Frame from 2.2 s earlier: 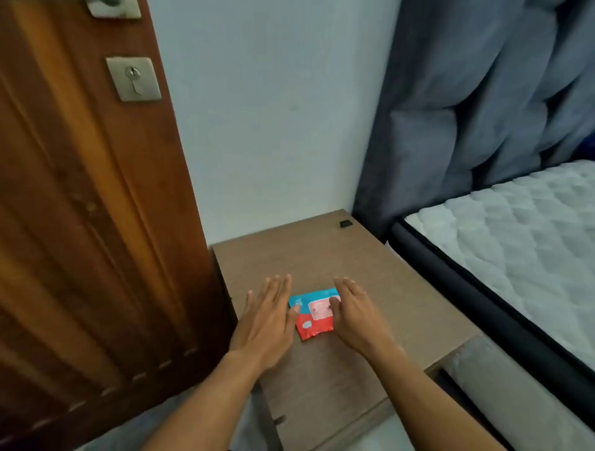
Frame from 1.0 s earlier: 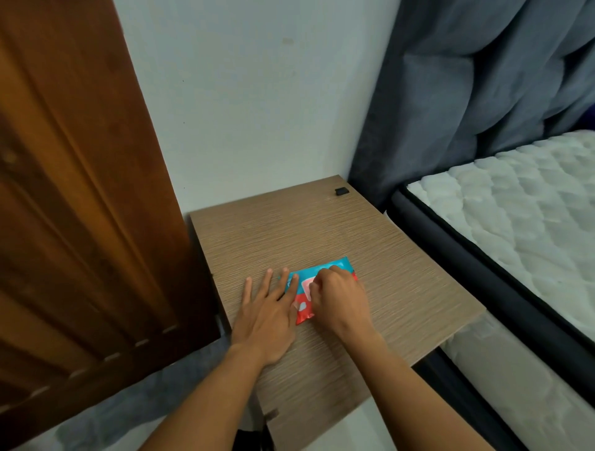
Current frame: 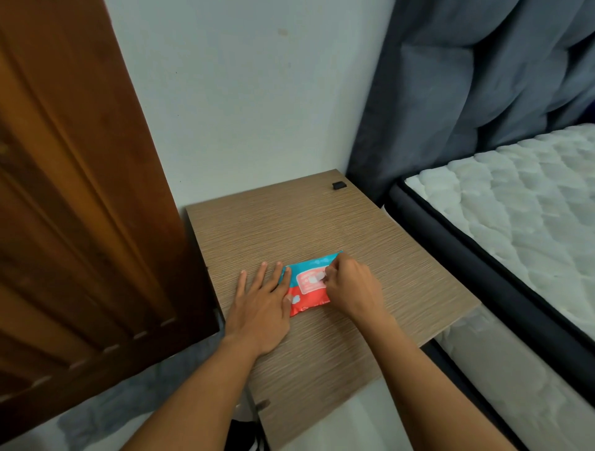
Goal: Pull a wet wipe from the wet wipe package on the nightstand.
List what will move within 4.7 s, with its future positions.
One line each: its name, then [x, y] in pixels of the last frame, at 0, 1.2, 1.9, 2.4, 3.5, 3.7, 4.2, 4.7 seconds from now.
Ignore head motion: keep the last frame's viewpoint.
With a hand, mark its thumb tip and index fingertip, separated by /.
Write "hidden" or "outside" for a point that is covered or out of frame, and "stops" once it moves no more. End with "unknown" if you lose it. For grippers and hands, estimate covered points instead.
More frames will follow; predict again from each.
white wet wipe: hidden hidden hidden hidden [316, 260] [316, 255] [324, 241] [331, 230]
left hand: [292, 291]/[287, 261] [291, 289]/[290, 260] [293, 290]/[290, 261] [295, 287]/[291, 261] [308, 296]/[292, 263] stops
right hand: [333, 265]/[335, 270] [323, 275]/[320, 274] [313, 268]/[314, 267] [323, 267]/[325, 270] [322, 230]/[320, 238] [326, 222]/[324, 229] [343, 200]/[336, 205] [352, 178]/[341, 186]

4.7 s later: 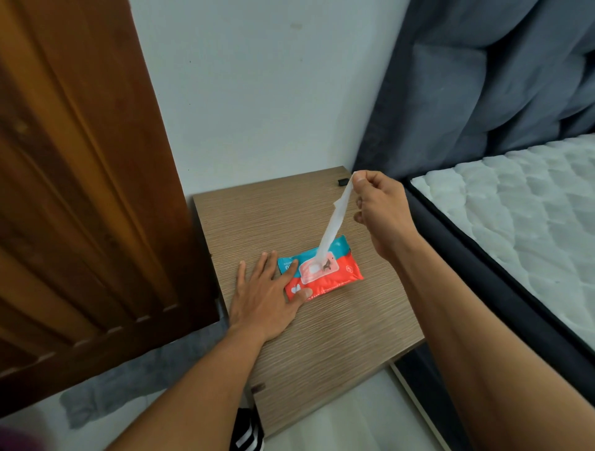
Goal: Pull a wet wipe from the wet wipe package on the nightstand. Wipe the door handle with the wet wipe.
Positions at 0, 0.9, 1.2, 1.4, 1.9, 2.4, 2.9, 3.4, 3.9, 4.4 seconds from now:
white wet wipe: [334, 223] [352, 229] [346, 235] [348, 241] [351, 242] [315, 217] [218, 122] outside outside outside
left hand: [309, 287]/[295, 255] [303, 278]/[293, 252] [292, 274]/[280, 247] [288, 275]/[281, 247] [291, 277]/[288, 253] [307, 223]/[295, 187] [179, 66]/[200, 74] outside unknown
right hand: [357, 173]/[345, 180] [355, 191]/[354, 191] [326, 260]/[324, 257] [310, 266]/[320, 264] [318, 259]/[316, 258] [318, 169]/[311, 168] outside/[213, 60] outside unknown

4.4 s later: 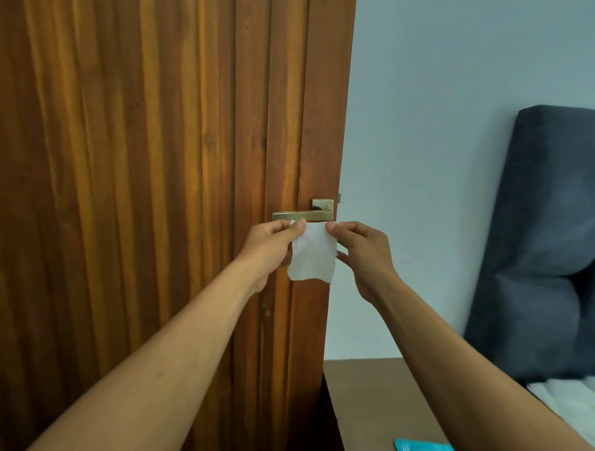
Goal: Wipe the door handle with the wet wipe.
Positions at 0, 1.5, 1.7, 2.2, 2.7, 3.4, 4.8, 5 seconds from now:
white wet wipe: [312, 252] [312, 229] [310, 225] [310, 231] [315, 232] [312, 230] [315, 228] [310, 231]
left hand: [304, 217]/[307, 228] [293, 212]/[300, 202] [293, 206]/[301, 200] [296, 207]/[293, 197] [299, 211]/[301, 201] [304, 223]/[293, 197] [304, 214]/[286, 191] [301, 219]/[281, 194]
right hand: [330, 222]/[328, 227] [329, 217]/[333, 208] [326, 213]/[332, 205] [329, 206]/[321, 207] [333, 205]/[332, 206] [322, 235]/[321, 225] [330, 210]/[322, 216] [321, 224]/[319, 217]

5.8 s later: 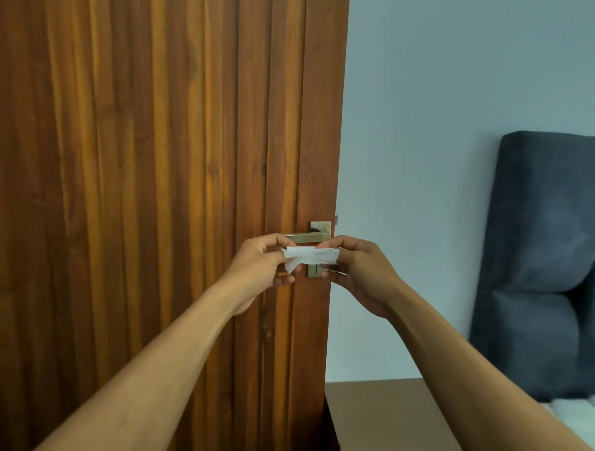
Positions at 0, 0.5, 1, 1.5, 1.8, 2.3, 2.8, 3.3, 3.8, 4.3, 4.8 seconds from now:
white wet wipe: [310, 257] [297, 259] [309, 251] [313, 248] [309, 248] [308, 250] [306, 246] [310, 243] [309, 248] [310, 250] [316, 251]
left hand: [291, 254]/[301, 251] [294, 244]/[299, 255] [300, 253]/[295, 221] [307, 246]/[304, 231] [301, 241]/[304, 235] [305, 239]/[304, 237] [314, 254]/[302, 237] [298, 240]/[300, 236] [296, 246]/[303, 243] [288, 241]/[303, 253] [305, 253]/[297, 240]
right hand: [326, 253]/[313, 252] [311, 258]/[311, 257] [319, 256]/[322, 242] [325, 246]/[320, 250] [315, 256]/[314, 251] [317, 263]/[314, 250] [319, 244]/[316, 248] [325, 239]/[319, 244] [326, 248]/[321, 245] [334, 249]/[323, 249] [325, 245]/[331, 234]

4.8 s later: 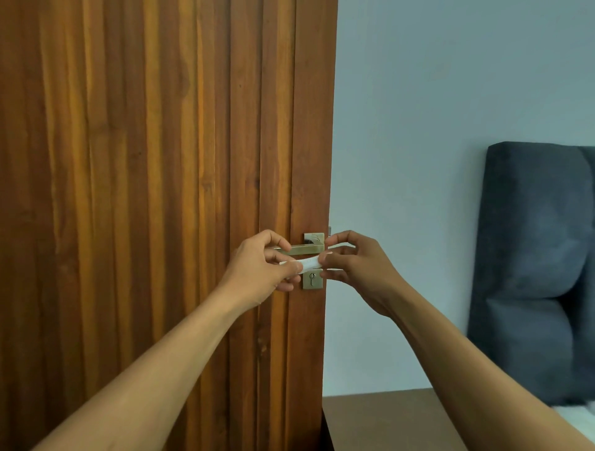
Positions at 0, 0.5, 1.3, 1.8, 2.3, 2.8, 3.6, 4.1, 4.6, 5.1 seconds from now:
white wet wipe: [309, 264] [309, 260] [300, 259] [303, 253] [320, 236] [318, 238] [312, 240] [314, 241] [313, 242] [288, 245]
left hand: [298, 266]/[289, 254] [307, 255]/[310, 260] [295, 248]/[301, 247] [295, 246]/[297, 240] [258, 227]/[255, 210] [257, 234]/[249, 207] [259, 233]/[249, 205] [260, 232]/[249, 206] [260, 231]/[248, 205] [253, 238]/[245, 205]
right hand: [318, 258]/[323, 246] [316, 247]/[312, 251] [304, 261]/[300, 261] [305, 253]/[307, 245] [321, 232]/[321, 234] [324, 231]/[321, 232] [317, 235]/[310, 236] [316, 236]/[312, 239] [315, 240]/[314, 239] [292, 246]/[295, 243]

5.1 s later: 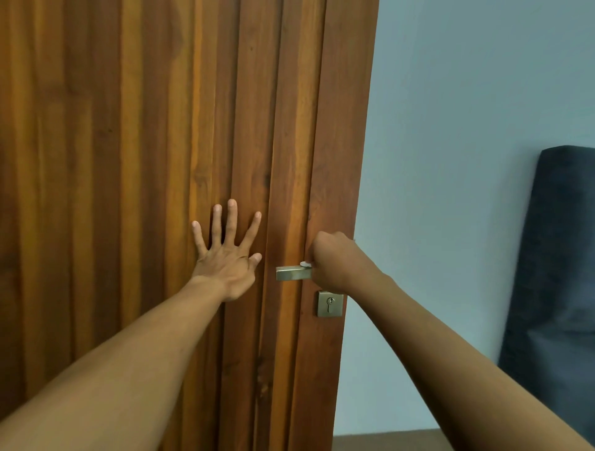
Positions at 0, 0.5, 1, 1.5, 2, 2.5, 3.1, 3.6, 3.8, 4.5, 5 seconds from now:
white wet wipe: [305, 265] [276, 270] [271, 281] [293, 282] [313, 283] [344, 256] [345, 265] [352, 273] [347, 265] [323, 265] [291, 268]
left hand: [258, 252]/[250, 209] [254, 255]/[246, 209] stops
right hand: [310, 266]/[315, 263] [285, 270]/[282, 263] [271, 279]/[263, 270] [257, 290]/[257, 276] [318, 292]/[312, 278] [350, 255]/[343, 253] [349, 264]/[341, 261] [353, 265]/[348, 265] [349, 270]/[346, 265] [319, 277]/[321, 264] [284, 284]/[290, 267]

